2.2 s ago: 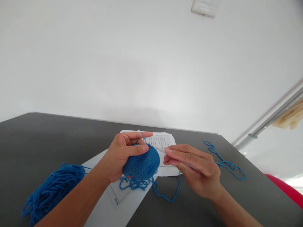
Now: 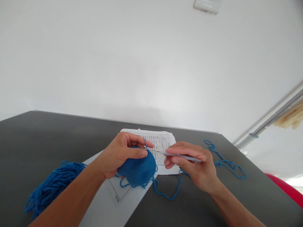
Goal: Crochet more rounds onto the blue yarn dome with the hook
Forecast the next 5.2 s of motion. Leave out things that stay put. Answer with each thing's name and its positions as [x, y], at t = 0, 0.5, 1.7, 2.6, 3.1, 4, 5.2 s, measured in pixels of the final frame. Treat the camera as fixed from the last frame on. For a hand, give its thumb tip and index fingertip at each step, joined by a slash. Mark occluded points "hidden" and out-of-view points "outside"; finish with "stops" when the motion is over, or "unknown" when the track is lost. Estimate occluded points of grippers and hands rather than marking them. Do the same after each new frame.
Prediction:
blue crocheted yarn dome: [139, 168] [146, 167] [146, 167] [145, 166] [145, 162] [147, 159] [149, 158]
gray-handled crochet hook: [175, 156] [172, 152] [180, 154] [181, 155] [181, 154] [182, 157] [172, 160]
left hand: [153, 154]/[153, 147] [161, 151]/[157, 148] [158, 155]/[156, 137] [156, 153]/[156, 139] [155, 151]/[155, 139] [154, 146]/[155, 138] [159, 145]/[154, 133]
right hand: [171, 159]/[167, 153] [171, 153]/[166, 146] [176, 159]/[171, 152] [177, 158]/[171, 152] [177, 157]/[171, 151] [175, 154]/[169, 150] [167, 156]/[161, 151]

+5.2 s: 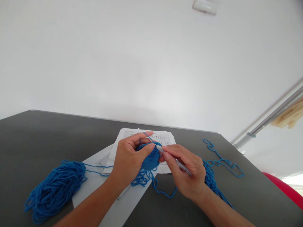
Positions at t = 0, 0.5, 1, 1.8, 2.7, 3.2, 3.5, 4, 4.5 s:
blue crocheted yarn dome: [148, 157] [142, 159] [141, 155] [141, 158] [147, 156] [145, 160] [143, 161] [142, 161] [137, 165]
gray-handled crochet hook: [170, 158] [164, 160] [165, 157] [176, 157] [167, 155] [163, 162] [168, 159] [173, 155] [173, 157]
left hand: [158, 144]/[154, 133] [154, 143]/[151, 129] [152, 141]/[147, 130] [150, 147]/[150, 147] [153, 143]/[153, 138] [155, 144]/[153, 133] [153, 144]/[152, 134] [153, 147]/[151, 140] [151, 154]/[149, 147]
right hand: [165, 155]/[160, 150] [161, 164]/[155, 155] [170, 164]/[157, 155] [173, 160]/[167, 154] [164, 151]/[158, 149] [160, 166]/[155, 153] [164, 162]/[158, 150] [172, 161]/[166, 153] [174, 165]/[165, 160]

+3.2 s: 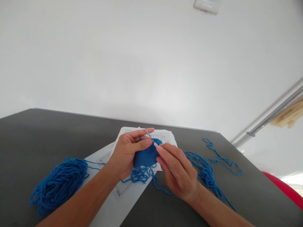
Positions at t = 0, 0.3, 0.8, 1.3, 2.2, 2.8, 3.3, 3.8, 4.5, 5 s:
blue crocheted yarn dome: [146, 154] [145, 155] [143, 156] [138, 159] [137, 165] [147, 162] [151, 157] [151, 158] [148, 160] [147, 159]
gray-handled crochet hook: [163, 156] [168, 153] [173, 150] [173, 152] [178, 156] [169, 148] [172, 145] [172, 146] [178, 149] [179, 149]
left hand: [156, 139]/[154, 130] [155, 139]/[153, 130] [154, 143]/[152, 136] [152, 149]/[150, 144] [151, 157]/[149, 154] [159, 149]/[154, 148] [163, 149]/[158, 149] [161, 147]/[159, 136] [158, 150]/[156, 135] [157, 148]/[155, 134]
right hand: [161, 160]/[157, 148] [164, 156]/[160, 145] [172, 155]/[167, 147] [174, 159]/[166, 154] [174, 161]/[170, 157] [169, 145]/[164, 144] [171, 143]/[168, 140] [171, 146]/[168, 141] [172, 150]/[170, 146] [173, 150]/[170, 146]

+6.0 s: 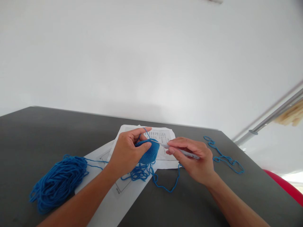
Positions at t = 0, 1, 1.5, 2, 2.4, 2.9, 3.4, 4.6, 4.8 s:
gray-handled crochet hook: [176, 150] [172, 151] [167, 157] [168, 155] [168, 153] [168, 155] [176, 153] [167, 157] [170, 154]
left hand: [153, 142]/[153, 130] [159, 140]/[156, 127] [158, 138]/[152, 125] [157, 139]/[151, 124] [156, 138]/[148, 123] [150, 138]/[146, 124] [150, 143]/[150, 129] [158, 141]/[155, 125] [156, 139]/[153, 125]
right hand: [169, 148]/[167, 147] [167, 149]/[162, 145] [163, 155]/[159, 142] [166, 158]/[159, 148] [170, 159]/[159, 148] [171, 162]/[160, 152] [171, 156]/[165, 150] [164, 162]/[162, 148] [167, 160]/[163, 146]

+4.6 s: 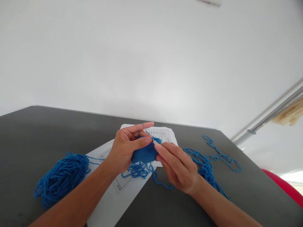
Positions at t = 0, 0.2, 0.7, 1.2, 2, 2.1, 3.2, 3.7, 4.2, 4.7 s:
blue crocheted yarn dome: [145, 151] [144, 152] [140, 154] [138, 157] [141, 158] [144, 156] [148, 154] [148, 154] stops
gray-handled crochet hook: [162, 153] [166, 150] [172, 149] [174, 151] [175, 144] [173, 141] [169, 142] [169, 143] [172, 145] [176, 147]
left hand: [154, 138]/[153, 124] [153, 136]/[151, 124] [151, 141]/[151, 130] [150, 145]/[152, 136] [152, 146]/[152, 142] [153, 144]/[151, 141] [157, 144]/[155, 135] [157, 144]/[156, 132] [157, 145]/[154, 132] [155, 145]/[153, 132]
right hand: [160, 158]/[157, 144] [163, 156]/[158, 143] [169, 154]/[164, 145] [171, 154]/[165, 147] [177, 141]/[172, 140] [174, 139]/[169, 138] [167, 142]/[163, 137] [166, 145]/[164, 139] [166, 147]/[165, 143] [169, 148]/[166, 145]

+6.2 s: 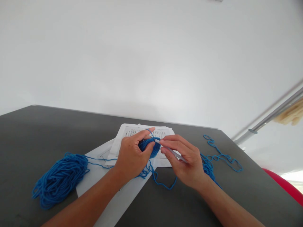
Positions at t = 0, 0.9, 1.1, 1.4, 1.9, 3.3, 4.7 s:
blue crocheted yarn dome: [150, 148] [149, 147] [150, 149] [148, 152] [146, 153] [143, 154] [146, 153]
gray-handled crochet hook: [169, 150] [165, 151] [166, 152] [165, 154] [166, 153] [178, 152] [160, 158]
left hand: [154, 140]/[154, 128] [154, 135]/[149, 122] [157, 137]/[151, 123] [157, 134]/[152, 122] [155, 135]/[149, 120] [150, 141]/[154, 131] [154, 139]/[151, 121]
right hand: [163, 149]/[157, 145] [162, 153]/[156, 146] [163, 153]/[157, 147] [165, 158]/[156, 149] [164, 158]/[159, 148] [175, 155]/[168, 149] [155, 162]/[152, 150]

